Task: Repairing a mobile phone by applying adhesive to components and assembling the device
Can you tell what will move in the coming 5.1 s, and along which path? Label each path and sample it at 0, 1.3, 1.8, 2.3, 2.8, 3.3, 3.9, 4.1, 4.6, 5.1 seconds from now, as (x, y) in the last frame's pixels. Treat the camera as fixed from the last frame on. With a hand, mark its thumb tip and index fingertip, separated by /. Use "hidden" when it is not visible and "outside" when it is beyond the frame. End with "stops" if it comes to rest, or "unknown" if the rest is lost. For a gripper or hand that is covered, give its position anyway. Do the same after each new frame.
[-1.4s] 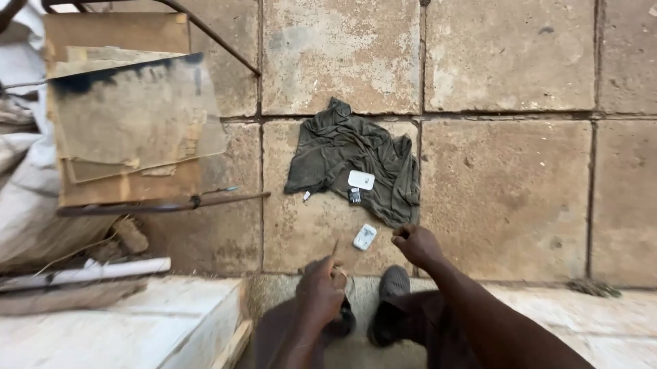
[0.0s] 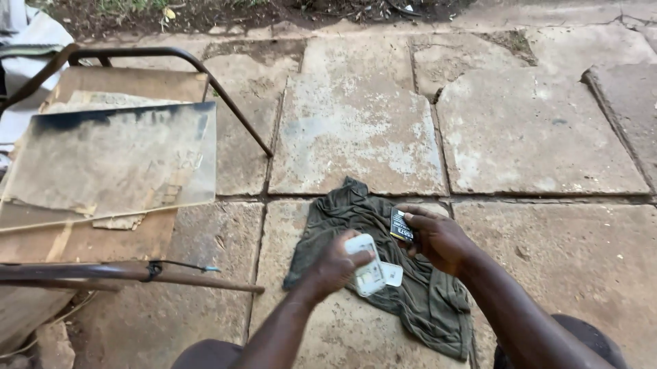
white device body: (364, 264) (278, 256) (322, 239) (343, 233) (347, 229) (351, 231) (346, 229) (344, 232) (364, 239) (370, 268)
black battery with yellow stripe: (402, 225) hidden hidden hidden hidden (397, 243) (386, 245) hidden hidden hidden
small white piece of tape: hidden hidden (344, 239) (356, 230) (362, 221) (371, 216) (359, 220) (363, 218) (374, 213) (381, 214)
left hand: (373, 262)/(369, 252) (288, 238)/(290, 229) (333, 242)/(341, 236) (359, 232)/(362, 221) (361, 221)/(364, 218) (362, 223)/(366, 219) (360, 222)/(362, 219) (359, 227)/(363, 225) (388, 235)/(384, 234) (398, 251)/(396, 243)
right hand: (408, 219)/(397, 212) (299, 298)/(308, 301) (357, 240)/(359, 237) (370, 233)/(369, 224) (374, 229)/(370, 220) (383, 223)/(383, 222) (369, 225)/(370, 219) (366, 228)/(363, 220) (381, 214)/(380, 212) (389, 215)/(389, 214)

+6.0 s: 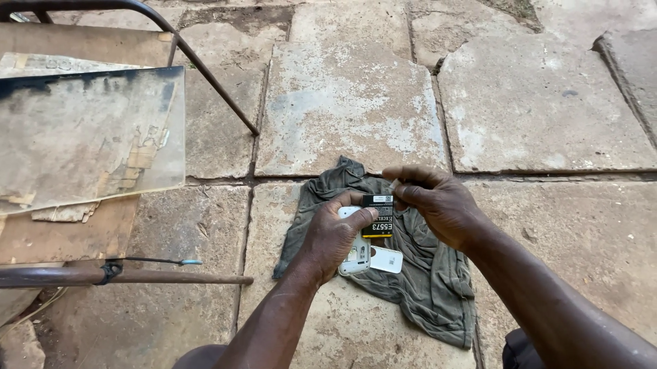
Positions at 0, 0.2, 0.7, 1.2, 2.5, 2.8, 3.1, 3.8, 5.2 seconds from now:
white device body: (353, 241) (352, 242) (350, 244) (346, 244) (345, 244) (346, 242) (346, 242) (346, 241) (363, 218)
black battery with yellow stripe: (378, 216) (378, 219) (377, 223) (371, 225) (373, 220) (357, 234) (352, 244) (349, 244) (364, 225)
left hand: (377, 213)/(378, 204) (373, 214)/(374, 205) (373, 215)/(375, 208) (369, 216)/(372, 209) (357, 196)/(363, 206) (322, 176)/(365, 207) (352, 189)/(361, 207) (353, 189)/(356, 210) (366, 193)/(372, 210)
right hand: (398, 190)/(390, 171) (397, 190)/(390, 179) (389, 198)/(382, 183) (387, 201)/(379, 193) (387, 208)/(379, 199) (372, 221)/(364, 215) (363, 232)/(356, 223) (362, 225)/(353, 220) (373, 211)/(373, 199)

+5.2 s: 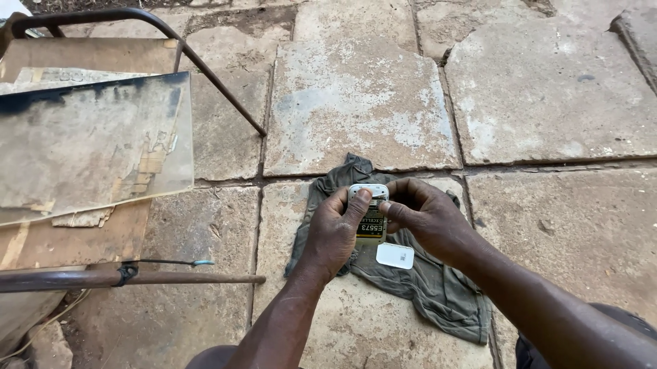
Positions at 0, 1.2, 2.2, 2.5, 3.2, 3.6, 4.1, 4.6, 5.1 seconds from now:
white device body: (369, 213) (360, 215) (362, 213) (361, 213) (373, 203) (368, 200) (365, 199) (364, 204) (363, 207)
black battery with yellow stripe: (371, 220) (360, 216) (363, 219) (362, 219) (374, 205) (369, 201) (366, 204) (365, 208) (365, 213)
left hand: (370, 187)/(378, 205) (338, 182)/(355, 191) (353, 196)/(367, 190) (350, 193)/(364, 183) (366, 220)/(370, 179) (364, 228)/(364, 171) (374, 221)/(364, 172) (372, 227)/(360, 171) (370, 232)/(359, 179)
right hand: (380, 205)/(379, 194) (367, 224)/(369, 188) (370, 203)/(369, 195) (370, 206)/(368, 190) (385, 194)/(388, 166) (376, 213)/(380, 170) (371, 212)/(377, 175) (374, 202)/(372, 186) (378, 203)/(381, 196)

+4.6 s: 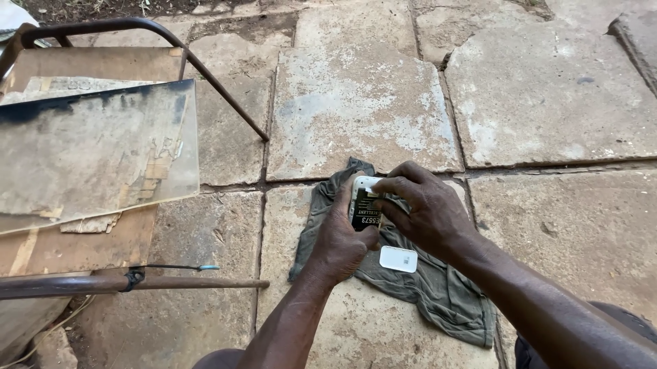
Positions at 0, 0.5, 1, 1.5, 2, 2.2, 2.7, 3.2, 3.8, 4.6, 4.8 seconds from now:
white device body: (365, 205) (365, 208) (368, 210) (372, 206) (376, 211) (378, 212) (377, 222) (372, 219) (364, 196) (349, 204) (349, 209)
black battery with yellow stripe: (366, 209) (367, 214) (370, 215) (373, 210) (375, 216) (377, 217) (377, 224) (373, 225) (365, 197) (350, 203) (349, 207)
white back cover: (398, 259) (398, 259) (398, 259) (398, 259) (398, 259) (398, 259) (398, 259) (398, 259) (398, 259) (410, 157) (429, 165)
left hand: (373, 228)/(360, 173) (372, 233)/(359, 180) (373, 233)/(371, 188) (376, 229)/(381, 190) (375, 234)/(387, 202) (371, 234)/(382, 200) (362, 209)/(380, 209) (364, 202)/(372, 209) (345, 196)/(357, 190) (318, 176)/(350, 188) (338, 191)/(355, 194)
right hand: (375, 203)/(373, 187) (379, 203)/(382, 197) (381, 199)/(381, 194) (381, 203)/(388, 184) (378, 205)/(382, 182) (381, 205)/(385, 184) (378, 214)/(377, 197) (376, 213)/(371, 195) (395, 184)/(383, 181) (418, 173)/(424, 165) (443, 176)/(447, 154)

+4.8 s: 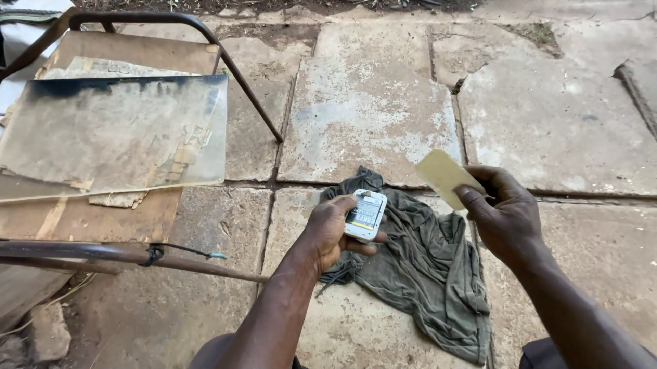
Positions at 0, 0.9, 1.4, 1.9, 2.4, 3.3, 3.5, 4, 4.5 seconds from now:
white device body: (364, 215) (388, 237) (388, 235) (386, 226) (391, 215) (399, 202) (403, 199) (389, 200) (400, 190)
black battery with yellow stripe: (364, 213) (388, 236) (387, 233) (386, 225) (392, 216) (402, 208) (404, 206) hidden hidden
white back cover: (450, 179) (424, 209) (441, 168) (444, 179) (434, 202) (438, 206) (431, 206) (418, 199) (407, 199)
left hand: (356, 197)/(371, 202) (381, 202)/(399, 223) (371, 194)/(400, 221) (366, 186)/(396, 202) (367, 181)/(391, 195) (376, 217)/(398, 196) (382, 210)/(392, 192) (382, 207)/(388, 189) (379, 207)/(389, 175)
right hand: (459, 192)/(464, 172) (433, 199)/(426, 194) (459, 172)/(454, 164) (471, 184)/(459, 161) (453, 194)/(445, 178) (455, 202)/(456, 190) (451, 203)/(452, 191) (438, 200)/(440, 189) (414, 202)/(420, 192)

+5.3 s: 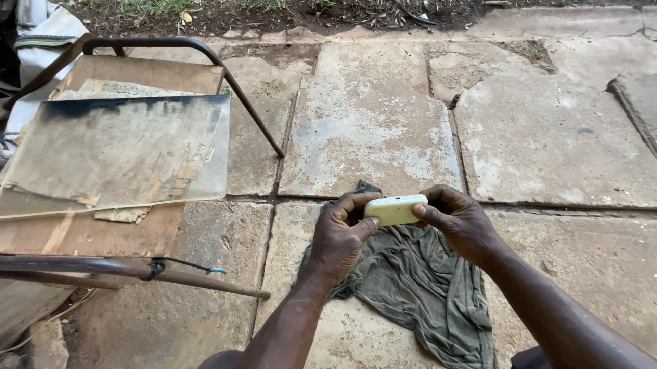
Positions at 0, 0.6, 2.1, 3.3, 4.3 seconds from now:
white device body: (395, 204) (396, 206) (396, 229) (394, 227) (389, 223)
left hand: (379, 218)/(381, 194) (394, 223)/(386, 213) (373, 215)/(379, 214) (371, 214)/(378, 214) (368, 213)/(374, 213)
right hand: (418, 207)/(414, 200) (421, 209)/(420, 207) (395, 231)/(394, 203) (393, 228)/(393, 195) (412, 203)/(399, 204)

